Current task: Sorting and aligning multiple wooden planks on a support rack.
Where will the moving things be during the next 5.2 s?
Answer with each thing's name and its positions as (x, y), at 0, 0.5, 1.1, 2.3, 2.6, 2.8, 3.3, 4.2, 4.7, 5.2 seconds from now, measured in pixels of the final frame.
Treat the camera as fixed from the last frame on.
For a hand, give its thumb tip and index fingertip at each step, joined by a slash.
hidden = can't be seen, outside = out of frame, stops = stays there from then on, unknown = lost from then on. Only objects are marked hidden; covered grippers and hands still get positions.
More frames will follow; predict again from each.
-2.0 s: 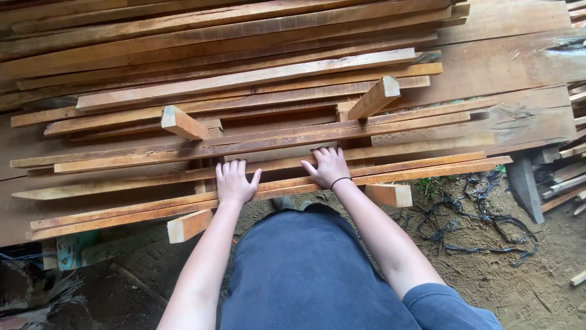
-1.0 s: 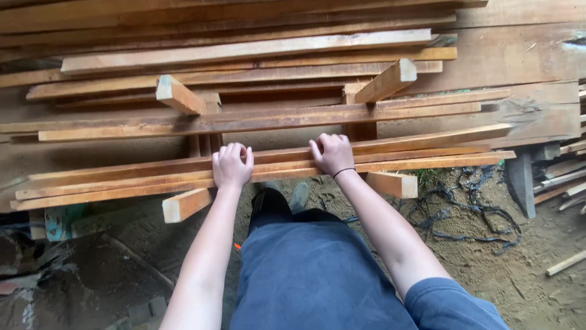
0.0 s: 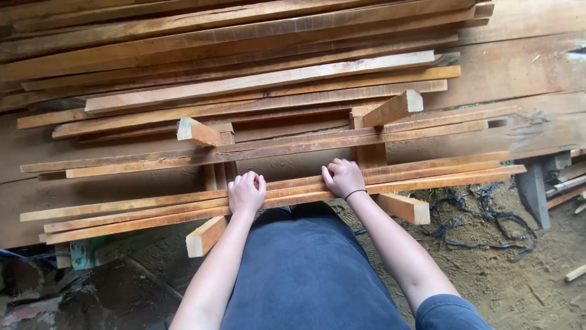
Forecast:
pale yellow plank: (278, 150) (278, 150) (285, 166) (285, 190) stops
reddish brown plank: (273, 151) (273, 151) (273, 151) (273, 151) (273, 151) (273, 151) (273, 151) (273, 151) (275, 158) (275, 178)
left hand: (261, 179)/(256, 183) (266, 180)/(258, 163) (272, 181)/(258, 166) (271, 185)/(267, 187) (274, 202)/(266, 190) (280, 209)/(267, 191) (280, 199)/(272, 190) (268, 171)/(265, 173) (277, 174)/(263, 158) (270, 169)/(259, 174)
right hand: (324, 170)/(331, 176) (326, 168)/(328, 152) (323, 171)/(328, 161) (320, 188)/(324, 175) (321, 199)/(326, 180) (315, 204)/(322, 182) (313, 196)/(318, 183) (319, 163)/(325, 163) (314, 166)/(321, 146) (315, 167)/(327, 167)

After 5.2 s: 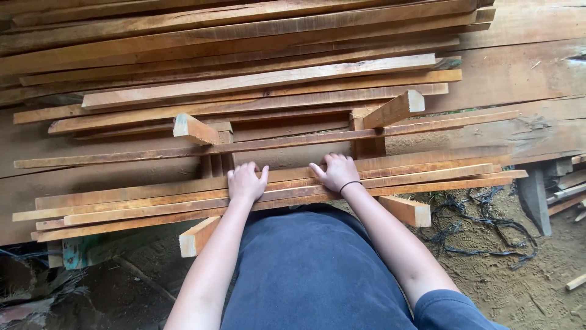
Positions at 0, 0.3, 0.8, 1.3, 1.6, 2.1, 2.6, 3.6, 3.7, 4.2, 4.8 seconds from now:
long thin brown plank: (268, 143) (268, 143) (268, 143) (268, 143) (268, 143) (272, 156) (277, 161) (278, 170) (278, 166) stops
short golden plank: hidden hidden hidden hidden hidden (272, 146) (274, 143) (274, 143) (274, 143) (274, 143) (273, 161)
left hand: (267, 168)/(256, 173) (264, 169)/(259, 175) (265, 168)/(257, 170) (260, 164)/(255, 175) (266, 164)/(259, 148) (273, 166)/(255, 146) (270, 166)/(258, 153) (265, 166)/(260, 166) (266, 167)/(259, 162) (261, 154)/(249, 139) (266, 158)/(253, 149)
right hand: (312, 166)/(324, 167) (312, 167)/(323, 166) (311, 167)/(321, 162) (314, 162)/(323, 169) (315, 156)/(320, 137) (311, 158)/(319, 142) (310, 159)/(315, 147) (303, 172)/(313, 156) (303, 170)/(312, 154) (312, 152)/(325, 131) (310, 156)/(322, 151)

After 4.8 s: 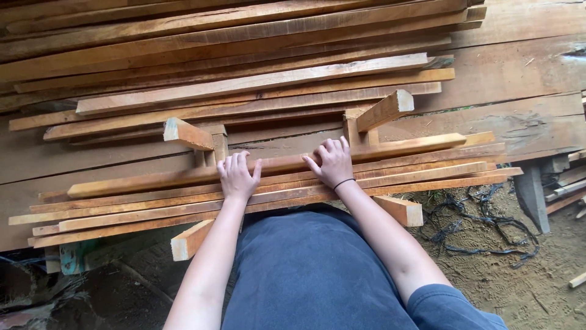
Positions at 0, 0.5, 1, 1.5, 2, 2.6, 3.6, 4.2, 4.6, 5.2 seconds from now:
short golden plank: (268, 165) (267, 174) (271, 183) (272, 184) (270, 186) (270, 184) (266, 189) stops
left hand: (261, 162)/(248, 154) (256, 173)/(252, 173) (259, 175)/(256, 178) (262, 178)/(257, 185) (267, 178)/(256, 185) (264, 183)/(258, 181) (254, 167)/(252, 172) (256, 165)/(250, 171) (255, 166)/(251, 169) (257, 167)/(253, 177)
right hand: (305, 160)/(317, 154) (307, 172)/(314, 162) (307, 177)/(314, 170) (305, 183)/(314, 176) (303, 185)/(309, 177) (305, 184)/(309, 172) (311, 168)/(315, 170) (305, 170)/(317, 164) (305, 170)/(313, 161) (301, 176)/(313, 165)

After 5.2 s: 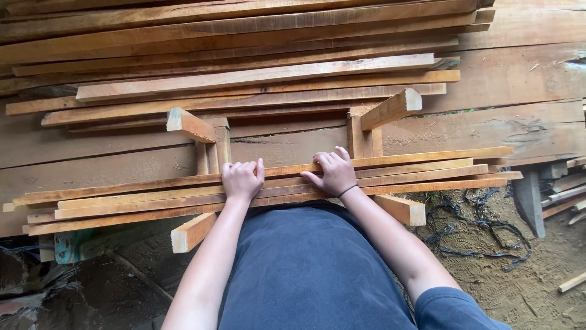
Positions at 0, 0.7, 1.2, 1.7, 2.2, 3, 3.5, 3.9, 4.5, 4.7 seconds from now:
long orange plank with tapered end: (277, 199) (277, 199) (277, 199) (277, 199) (275, 203) (271, 169) stops
orange wooden plank: hidden hidden hidden hidden hidden (271, 174) (273, 165) (276, 168) (280, 179) (279, 189)
plank with pinkish end: (265, 193) (265, 193) (265, 193) (265, 193) (263, 199) (262, 166) (264, 158) stops
long plank with pale yellow end: (257, 186) (257, 186) (257, 186) (257, 186) (256, 192) (255, 157) (257, 149) stops
pale yellow plank: (273, 192) (273, 192) (273, 192) (273, 192) (273, 195) (274, 160) (273, 151) stops
long thin brown plank: (267, 172) (269, 175) (269, 169) (268, 176) (265, 179) (264, 145) (268, 136) stops
short golden plank: (267, 183) (267, 183) (267, 183) (267, 183) (267, 187) (267, 154) (266, 144) stops
left hand: (260, 161)/(255, 172) (264, 172)/(261, 166) (273, 177)/(261, 162) (266, 174)/(259, 176) (272, 218)/(259, 171) (253, 184)/(250, 149) (254, 179)/(243, 144) (251, 180)/(250, 168) (258, 194)/(252, 175) (261, 202)/(256, 185)
right hand: (304, 172)/(316, 161) (307, 172)/(314, 161) (307, 173)/(314, 152) (305, 175)/(316, 167) (301, 210)/(305, 167) (327, 168)/(315, 135) (321, 168)/(320, 128) (322, 168)/(317, 159) (314, 184)/(325, 169) (317, 196)/(320, 179)

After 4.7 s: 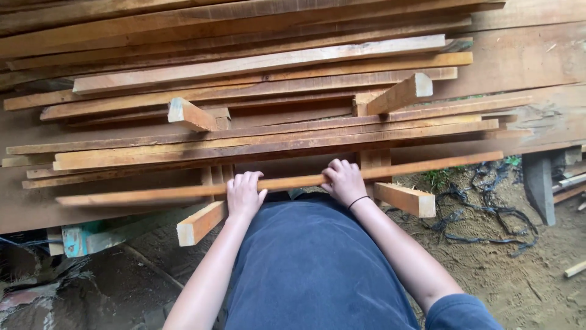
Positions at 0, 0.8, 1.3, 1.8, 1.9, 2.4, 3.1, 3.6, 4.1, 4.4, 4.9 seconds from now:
long orange plank with tapered end: (275, 158) (275, 158) (275, 158) (279, 157) (278, 164) (280, 169) (278, 178) (283, 190) (282, 188) (281, 187) (281, 181)
left hand: (266, 195)/(261, 179) (271, 204)/(265, 192) (270, 174)/(265, 180) (269, 174)/(267, 160) (271, 176)/(265, 162) (275, 175)/(262, 164) (268, 174)/(260, 177) (267, 202)/(264, 191) (260, 202)/(261, 188) (260, 200)/(256, 184) (274, 185)/(264, 180)
right hand: (323, 190)/(326, 172) (325, 195)/(331, 184) (320, 168)/(329, 174) (317, 168)/(322, 154) (316, 169)/(323, 156) (313, 171)/(322, 158) (313, 177)/(324, 169) (329, 194)/(328, 181) (334, 192)/(330, 181) (333, 191)/(330, 174) (318, 185)/(325, 171)

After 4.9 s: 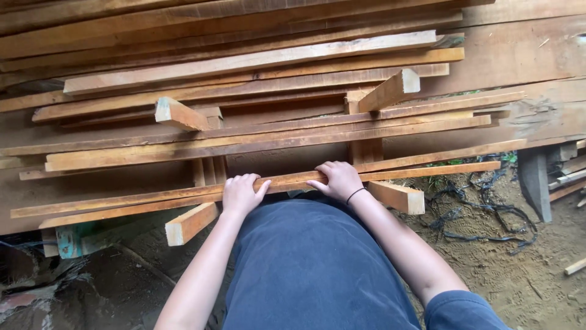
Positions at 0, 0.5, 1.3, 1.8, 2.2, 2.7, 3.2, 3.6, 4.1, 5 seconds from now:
pale yellow plank: (270, 144) (270, 144) (270, 144) (269, 157) (270, 170) (270, 171) (271, 173) (274, 175) (271, 172) (271, 166)
left hand: (267, 185)/(258, 180) (260, 172)/(252, 178) (263, 167)/(252, 152) (270, 173)/(252, 152) (264, 169)/(258, 166) (265, 180)/(254, 164) (264, 172)/(252, 164) (257, 163)/(250, 173) (260, 166)/(252, 168) (260, 165)/(255, 164)
right hand: (312, 184)/(318, 170) (306, 171)/(320, 172) (309, 164)/(314, 146) (310, 163)/(316, 149) (313, 163)/(317, 159) (310, 167)/(317, 158) (312, 165)/(319, 157) (316, 165)/(324, 166) (314, 164)/(322, 158) (317, 161)/(322, 156)

